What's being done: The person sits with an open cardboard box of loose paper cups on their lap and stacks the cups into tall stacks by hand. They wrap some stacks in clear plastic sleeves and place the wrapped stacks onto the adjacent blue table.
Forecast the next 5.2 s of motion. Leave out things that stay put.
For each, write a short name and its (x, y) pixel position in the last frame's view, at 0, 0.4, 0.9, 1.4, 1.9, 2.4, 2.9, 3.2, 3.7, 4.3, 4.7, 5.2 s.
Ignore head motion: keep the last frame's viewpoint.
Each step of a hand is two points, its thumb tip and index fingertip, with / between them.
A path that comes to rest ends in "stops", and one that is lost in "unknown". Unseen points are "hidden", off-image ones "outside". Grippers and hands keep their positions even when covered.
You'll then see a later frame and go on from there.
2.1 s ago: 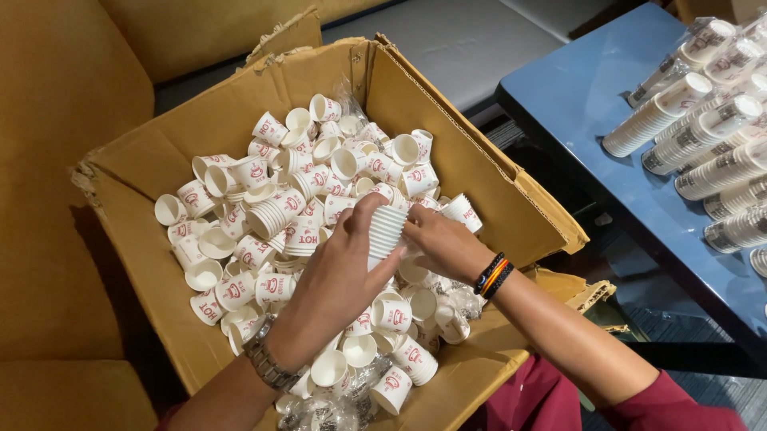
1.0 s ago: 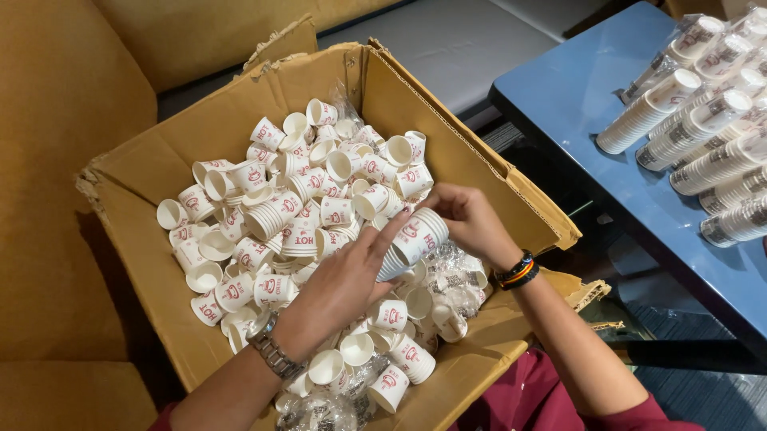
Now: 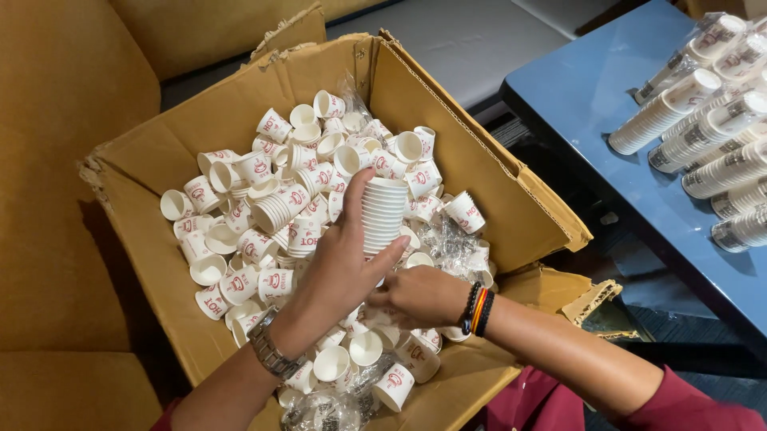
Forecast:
stack of paper cups: (382, 221) (379, 233) (388, 238) (382, 215) (386, 223) (388, 226) (399, 254) (419, 278) (383, 227) (387, 233) (395, 252) (397, 247)
white paper cup: hidden hidden hidden hidden (434, 261) (440, 234) (447, 211) (417, 245) hidden hidden hidden hidden
white paper cup: hidden hidden hidden hidden hidden hidden hidden hidden (420, 285) (419, 281) (438, 185) (411, 223)
left hand: (401, 241)/(365, 167) (383, 256)/(383, 185) (386, 267)/(397, 192) (400, 239)/(375, 167) (400, 244)/(376, 169) (399, 250)/(380, 176) (395, 284)/(412, 211) (406, 310)/(438, 237) (391, 253)/(370, 171) (394, 259)/(379, 181) (391, 280)/(395, 199) (393, 280)/(380, 196)
right hand: (400, 325)/(373, 303) (402, 289)/(385, 254) (442, 206)/(433, 180) (412, 272)/(413, 251) (434, 247)/(435, 245) (436, 227)/(436, 219) (455, 203)/(452, 194) (431, 239)/(429, 223) (427, 291)/(433, 287) (433, 281)/(426, 272) (446, 195)/(441, 197) (427, 225)/(420, 224)

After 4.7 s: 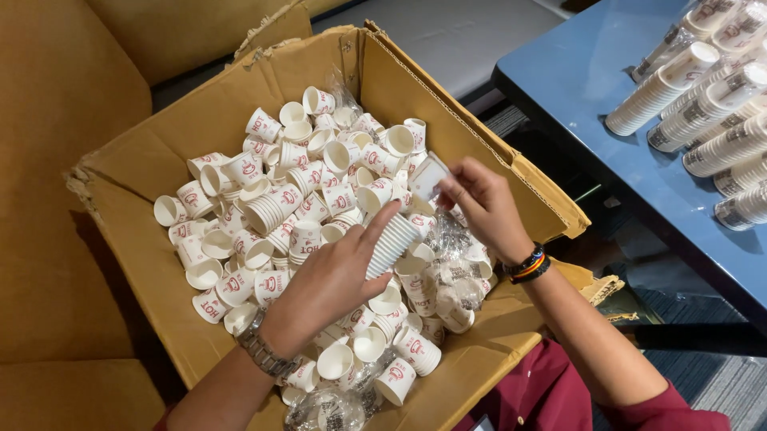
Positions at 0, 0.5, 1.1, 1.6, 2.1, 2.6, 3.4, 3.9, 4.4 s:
stack of paper cups: (388, 248) (391, 242) (377, 224) (377, 226) (393, 233) (391, 230) (390, 227) (388, 229) (374, 197)
white paper cup: (429, 178) (404, 217) hidden hidden hidden hidden hidden hidden hidden
left hand: (386, 276)/(386, 194) (388, 276)/(371, 192) (386, 255)/(357, 177) (381, 257)/(357, 193) (394, 267)/(378, 193) (393, 263)/(368, 203) (390, 261)/(364, 205) (390, 263)/(366, 209) (385, 233)/(342, 176)
right hand: (437, 188)/(433, 189) (419, 219)/(414, 218) (429, 261)/(430, 258) (423, 221)/(418, 220) (444, 166)/(430, 173) (459, 156)/(443, 167) (434, 191)/(433, 179) (426, 212)/(414, 211) (429, 288)/(410, 286)

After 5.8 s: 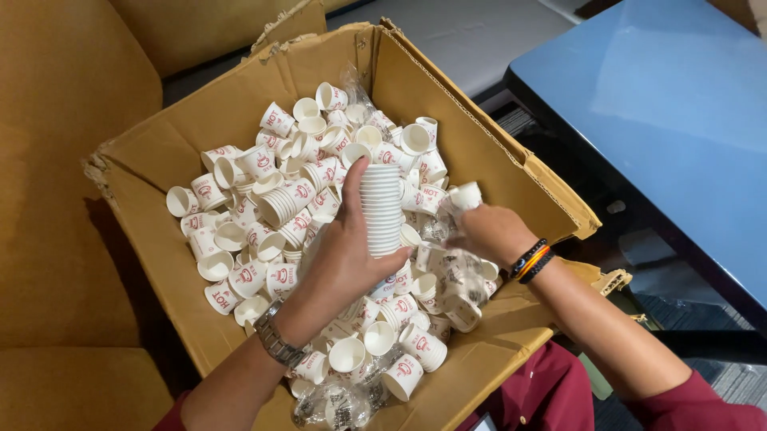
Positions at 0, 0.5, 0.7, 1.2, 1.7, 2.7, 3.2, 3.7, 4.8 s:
stack of paper cups: (381, 215) (408, 243) (400, 238) (410, 242) (463, 189) (479, 184) (486, 172) (458, 192) (412, 261)
clear plastic sleeve: hidden hidden hidden hidden (387, 208) (404, 234) (418, 239) (401, 288) (409, 288)
left hand: (405, 250)/(356, 155) (427, 281)/(387, 162) (425, 269)/(379, 167) (427, 288)/(401, 196) (377, 203)/(365, 176) (396, 212)/(396, 221) (425, 251)/(419, 181) (422, 230)/(425, 215) (426, 235)/(395, 169)
right hand: (451, 261)/(472, 239) (446, 212)/(448, 190) (435, 217)/(421, 209) (410, 287)/(420, 177) (457, 216)/(484, 126) (458, 226)/(528, 121) (466, 204)/(545, 117) (443, 232)/(496, 136) (431, 267)/(416, 201)

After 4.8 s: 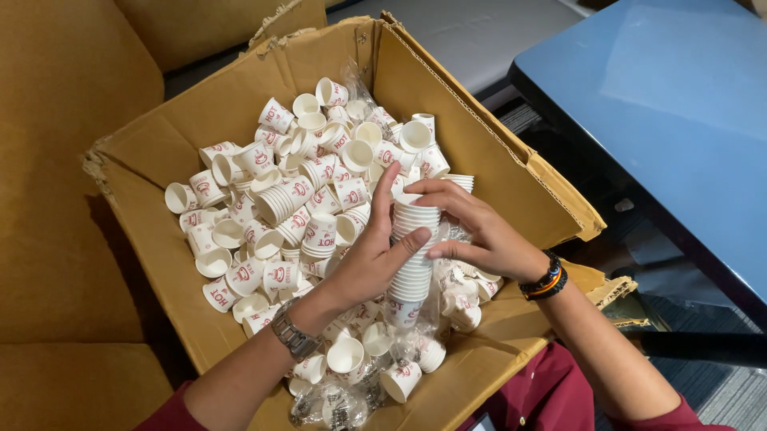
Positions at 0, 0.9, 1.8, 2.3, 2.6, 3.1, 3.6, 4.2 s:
stack of paper cups: (411, 257) (414, 322) (410, 305) (396, 289) (357, 235) (360, 244) (366, 251) (358, 238)
clear plastic sleeve: (409, 285) (415, 323) (412, 309) (397, 286) (355, 230) (355, 230) (357, 236) (351, 226)
left hand: (426, 231)/(394, 164) (430, 241)/(421, 231) (408, 230)/(403, 224) (394, 228)/(392, 236) (342, 179)/(353, 187) (356, 186)/(364, 188) (356, 189)/(368, 197) (348, 180)/(365, 188)
right hand: (430, 263)/(416, 196) (447, 255)/(446, 258) (425, 254)/(421, 237) (414, 220)/(403, 210) (382, 135)/(379, 111) (392, 239)/(384, 240) (406, 172)/(401, 170) (401, 193)/(399, 171)

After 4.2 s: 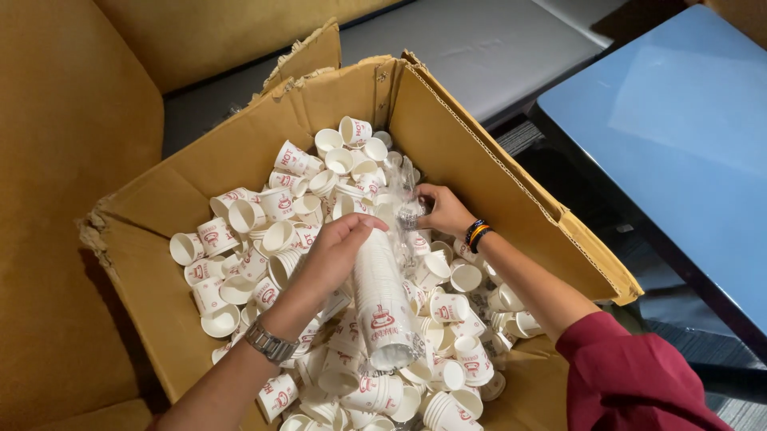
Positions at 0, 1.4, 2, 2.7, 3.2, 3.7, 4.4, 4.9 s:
stack of paper cups: (382, 295) (676, 182) outside outside stops
clear plastic sleeve: (382, 295) (702, 187) outside outside stops
wrapped cup stack: (413, 218) outside outside outside stops
left hand: (370, 226)/(387, 233) (616, 130)/(637, 155) (743, 296)/(730, 238) (461, 153)/(459, 144) (417, 273)/(408, 275) (394, 208)/(391, 169) (381, 177)/(367, 153) (375, 166)/(374, 154)
right hand: (416, 226)/(414, 202) (708, 215)/(748, 170) (762, 290)/outside (518, 190)/(525, 160) (413, 191)/(412, 187) (427, 178)/(428, 181) (393, 169)/(390, 160) (428, 141)/(405, 101)

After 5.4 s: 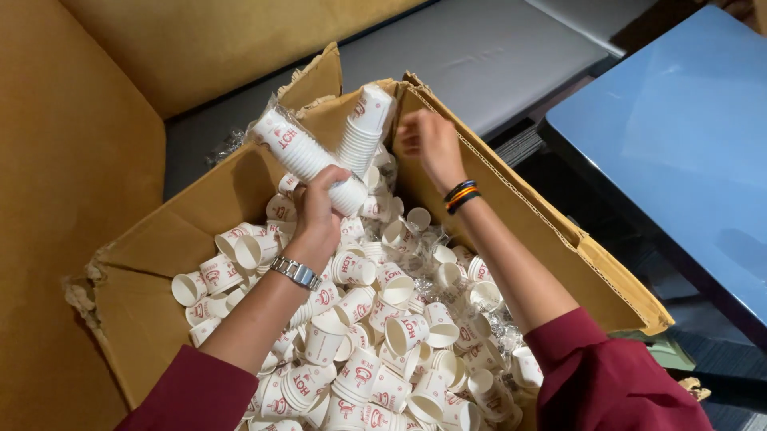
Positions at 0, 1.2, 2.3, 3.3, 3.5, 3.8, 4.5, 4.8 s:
wrapped cup stack: (310, 160) (542, 136) outside outside outside outside hidden hidden
wrapped cup stack: (362, 135) (652, 113) outside outside outside outside hidden hidden
wrapped cup stack: hidden (721, 171) outside outside outside outside hidden hidden
left hand: (345, 173)/(338, 165) (577, 186)/(581, 165) outside outside outside outside (518, 256)/(517, 240) (395, 328)/(401, 314)
right hand: (415, 112)/(400, 128) (743, 165)/(752, 103) outside outside outside outside (541, 295)/(550, 248) (468, 289)/(461, 276)

